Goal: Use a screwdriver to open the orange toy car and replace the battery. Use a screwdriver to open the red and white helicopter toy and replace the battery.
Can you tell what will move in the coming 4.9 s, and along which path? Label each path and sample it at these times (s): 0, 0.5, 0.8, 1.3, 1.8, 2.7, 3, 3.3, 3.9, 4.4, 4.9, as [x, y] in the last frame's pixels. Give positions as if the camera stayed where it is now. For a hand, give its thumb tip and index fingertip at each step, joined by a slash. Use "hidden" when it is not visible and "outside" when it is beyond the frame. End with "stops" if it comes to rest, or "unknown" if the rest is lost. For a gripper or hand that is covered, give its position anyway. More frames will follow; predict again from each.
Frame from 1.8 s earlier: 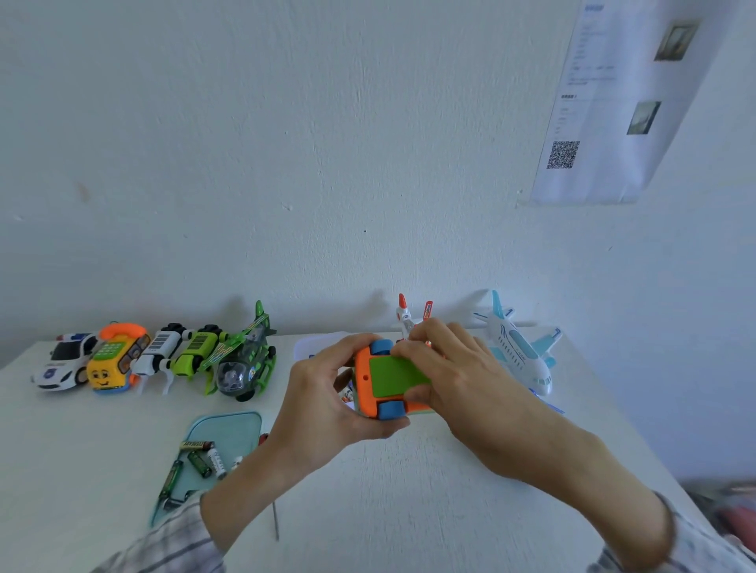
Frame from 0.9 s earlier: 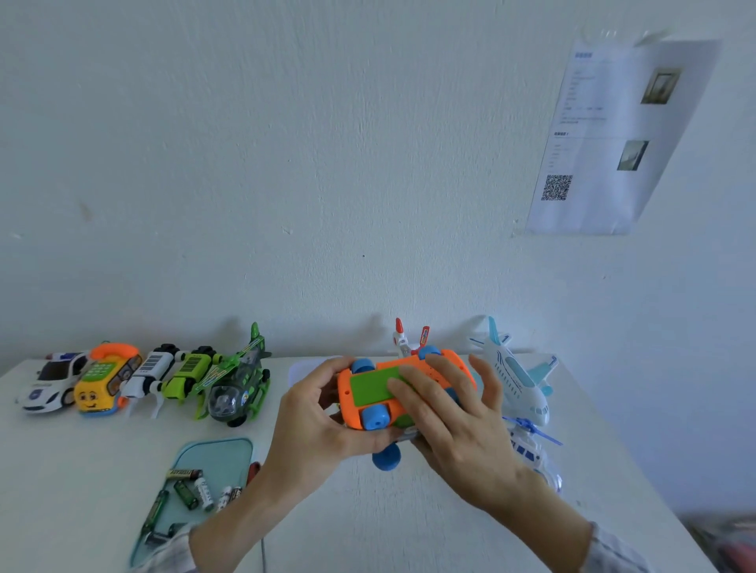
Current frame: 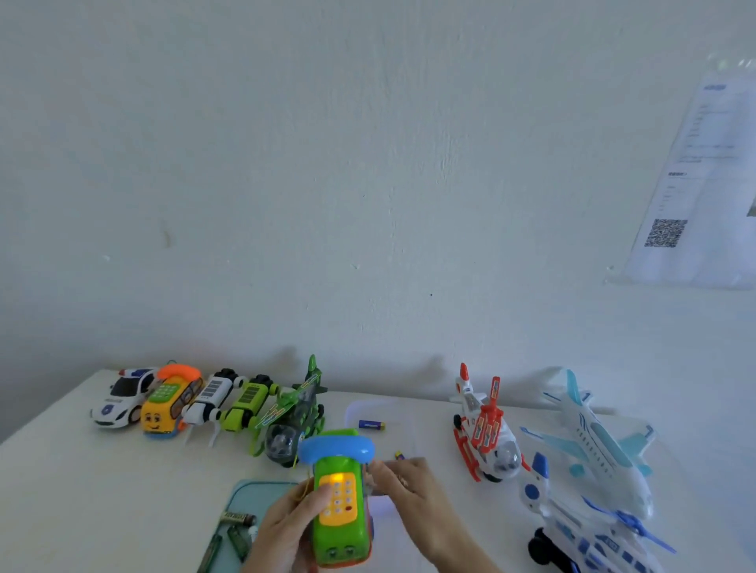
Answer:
green and orange toy phone car with blue handset: [339, 502] [329, 423] [358, 416] [351, 421] stops
red and white toy helicopter: [487, 435] [487, 435] [487, 435] [487, 435] [487, 435] [487, 435] [465, 431] [458, 422] outside outside outside
red-handled screwdriver: [307, 551] [307, 551] [307, 551] [307, 551] [307, 551] [307, 551] [307, 551] [307, 551] [307, 551] [307, 551] [180, 479]
clear plastic box of batteries: [384, 439] [384, 439] [418, 501] [420, 522] [415, 545] [409, 535] stops
left hand: [355, 507]/[349, 487] [328, 414]/[336, 418] [361, 403]/[363, 414] [348, 404]/[347, 416] [360, 431]/[352, 425] outside/[363, 524] outside/[357, 563] outside/[360, 561] [192, 500]/[210, 484] outside/[138, 476] outside/[124, 498]
right hand: [372, 455]/[367, 482] [379, 520]/[403, 513] [421, 538]/[457, 568] [429, 570]/outside outside [460, 450]/[486, 404] [475, 435]/[473, 398] [474, 430]/[488, 386] outside/[238, 500] [315, 550]/[334, 509] [205, 474]/[199, 440]

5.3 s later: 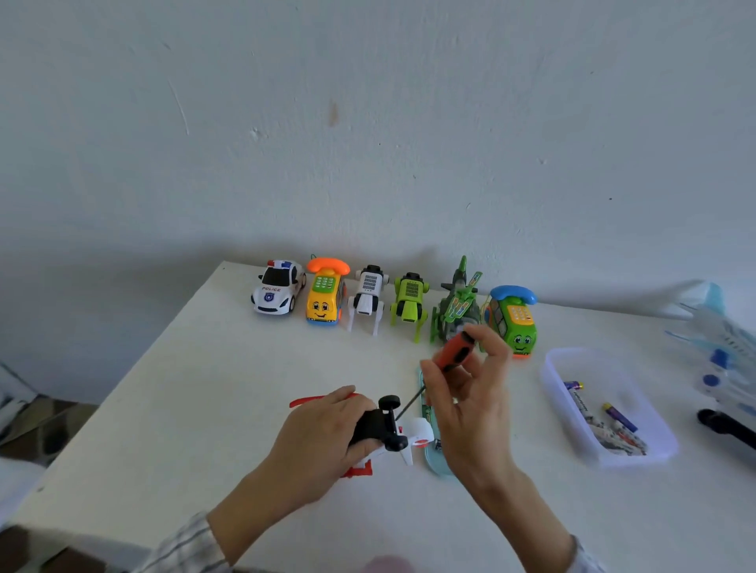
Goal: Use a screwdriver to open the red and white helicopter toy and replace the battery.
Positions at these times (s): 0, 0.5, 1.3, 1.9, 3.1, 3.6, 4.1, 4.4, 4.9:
red and white toy helicopter: [366, 434] [366, 437] [368, 437] [351, 431] [359, 429] [366, 432] [365, 427] [364, 424] [371, 414]
red-handled screwdriver: [442, 365] [416, 374] [453, 377] [461, 378] [444, 381] [438, 364] [447, 362] [444, 364] [474, 380]
left hand: [384, 439]/[374, 420] [385, 455]/[372, 427] [383, 452]/[375, 422] [342, 422]/[335, 402] [379, 451]/[352, 406] [386, 449]/[360, 403] [386, 448]/[359, 406] [386, 447]/[360, 405] [389, 440]/[365, 403]
right hand: [426, 365]/[455, 336] [396, 383]/[414, 351] [448, 368]/[472, 352] [457, 365]/[483, 356] [437, 367]/[463, 358] [417, 368]/[440, 340] [430, 364]/[463, 337] [428, 360]/[457, 338] [462, 378]/[468, 381]

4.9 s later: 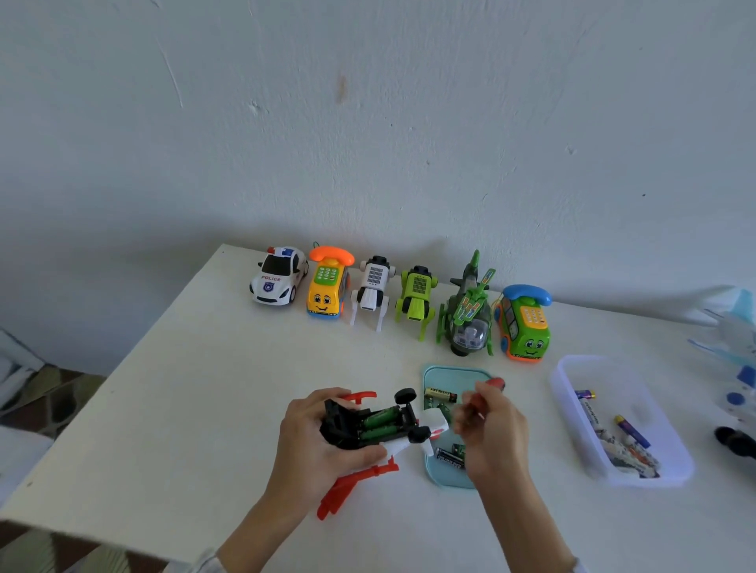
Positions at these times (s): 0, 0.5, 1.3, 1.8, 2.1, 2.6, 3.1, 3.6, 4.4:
red and white toy helicopter: [370, 437] [366, 440] [402, 442] [394, 438] [387, 439] [386, 439] [393, 437] [368, 442] [402, 444]
red-handled screwdriver: [482, 395] [397, 415] [608, 379] [411, 350] [376, 369] [357, 368] [348, 345] [380, 417] [617, 388]
green AA battery: [380, 417] [382, 422] hidden hidden hidden hidden hidden hidden [598, 417]
left hand: [389, 456]/[364, 414] [398, 458]/[364, 404] [421, 469]/[387, 413] [408, 465]/[384, 406] [402, 459]/[375, 417] [405, 454]/[378, 411] [405, 459]/[381, 414] [401, 460]/[381, 407] [415, 477]/[388, 420]
right hand: [469, 390]/[475, 394] [393, 412]/[394, 405] [601, 386]/[615, 396] [380, 350]/[404, 341] [348, 368]/[363, 359] [334, 372]/[343, 359] [325, 356]/[338, 341] [381, 420]/[367, 406] [614, 404]/[629, 402]

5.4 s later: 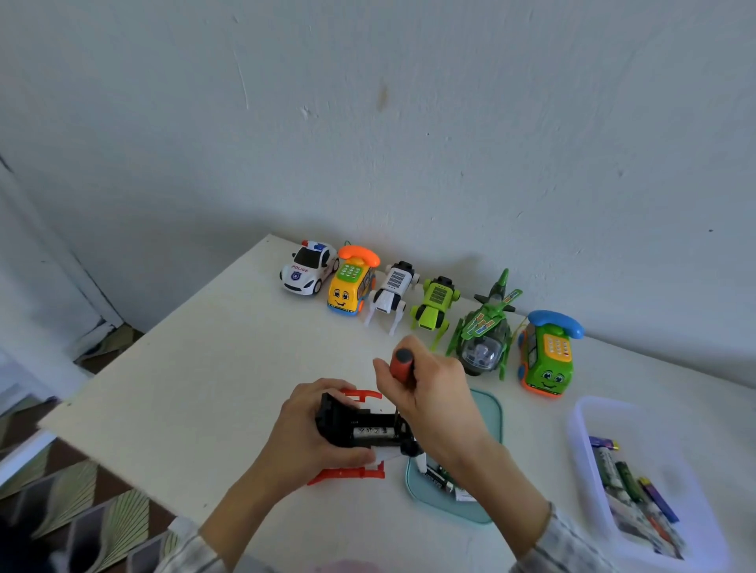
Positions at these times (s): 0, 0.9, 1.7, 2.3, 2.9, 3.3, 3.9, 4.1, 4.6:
red-handled screwdriver: [402, 372] [458, 382] [389, 417] [635, 404] [560, 426] [544, 431] [529, 434] stops
white AA battery: [373, 432] [373, 432] [371, 426] [592, 429] hidden hidden hidden hidden hidden
white AA battery: [463, 441] [463, 441] [463, 441] [463, 441] [463, 441] [463, 441] [469, 441] [466, 406] [424, 394]
left hand: [379, 463]/[364, 397] [376, 457]/[365, 400] [380, 455]/[365, 404] [381, 461]/[368, 404] [380, 469]/[363, 407] [374, 454]/[345, 402] stops
right hand: [373, 359]/[399, 373] [478, 364]/[472, 393] [388, 410]/[385, 408] [603, 430]/[618, 431] [538, 438]/[528, 406] [522, 435]/[527, 414] [467, 444]/[465, 427] [464, 409]/[467, 395] [436, 388]/[439, 389]

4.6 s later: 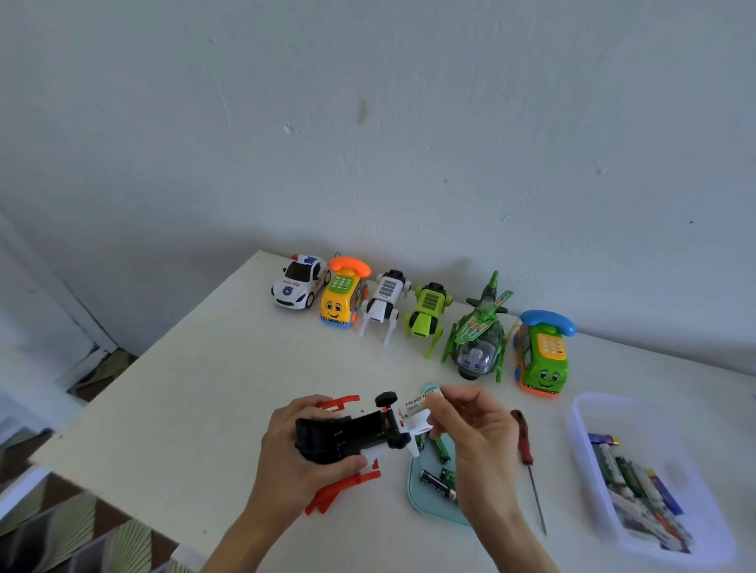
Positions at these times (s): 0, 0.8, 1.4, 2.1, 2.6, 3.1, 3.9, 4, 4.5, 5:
white AA battery: [419, 403] [379, 423] [351, 438] [369, 438] [369, 438] [369, 438] hidden hidden hidden hidden
white AA battery: [486, 471] [486, 471] [486, 471] [486, 471] [480, 463] [427, 408] [361, 425] [361, 426] [367, 423] [367, 423]
white AA battery: [476, 499] [476, 499] [476, 499] [476, 499] [476, 499] [476, 499] [476, 499] [476, 499] [476, 499] [473, 474]
right hand: [431, 396]/[434, 397] [363, 426]/[368, 424] [364, 421]/[375, 438] [453, 421]/[443, 404] [466, 475]/[471, 435] [426, 417]/[434, 414] [375, 430]/[388, 438] [368, 428]/[384, 436] [462, 474]/[462, 470] [477, 482]/[469, 463]

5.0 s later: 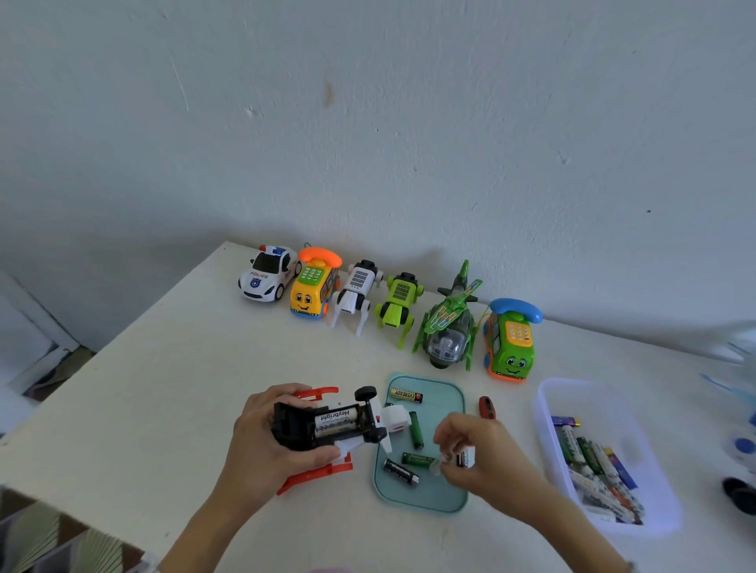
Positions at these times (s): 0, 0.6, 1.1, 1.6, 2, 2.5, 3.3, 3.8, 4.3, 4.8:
red and white toy helicopter: [327, 430] [325, 431] [306, 430] [309, 427] [330, 425] [340, 422] [344, 420] [337, 429] [447, 374] [615, 365]
white AA battery: [439, 462] [360, 417] [340, 424] [322, 429] [338, 427] hidden hidden hidden hidden hidden
left hand: [341, 458]/[319, 399] [342, 460]/[319, 405] [340, 462]/[322, 391] [341, 459]/[324, 398] [343, 460]/[323, 396] [351, 426]/[342, 381] [353, 433]/[354, 419] [339, 418]/[332, 386] [422, 328]/[431, 314] [614, 319]/[620, 351]
right hand: [444, 469]/[436, 451] [361, 421]/[365, 403] [336, 438]/[317, 437] [349, 424]/[312, 425] [348, 450]/[365, 368] [353, 437]/[372, 372] [352, 435]/[375, 377] [369, 452]/[414, 377] [434, 423]/[461, 361] [607, 372]/[632, 356]

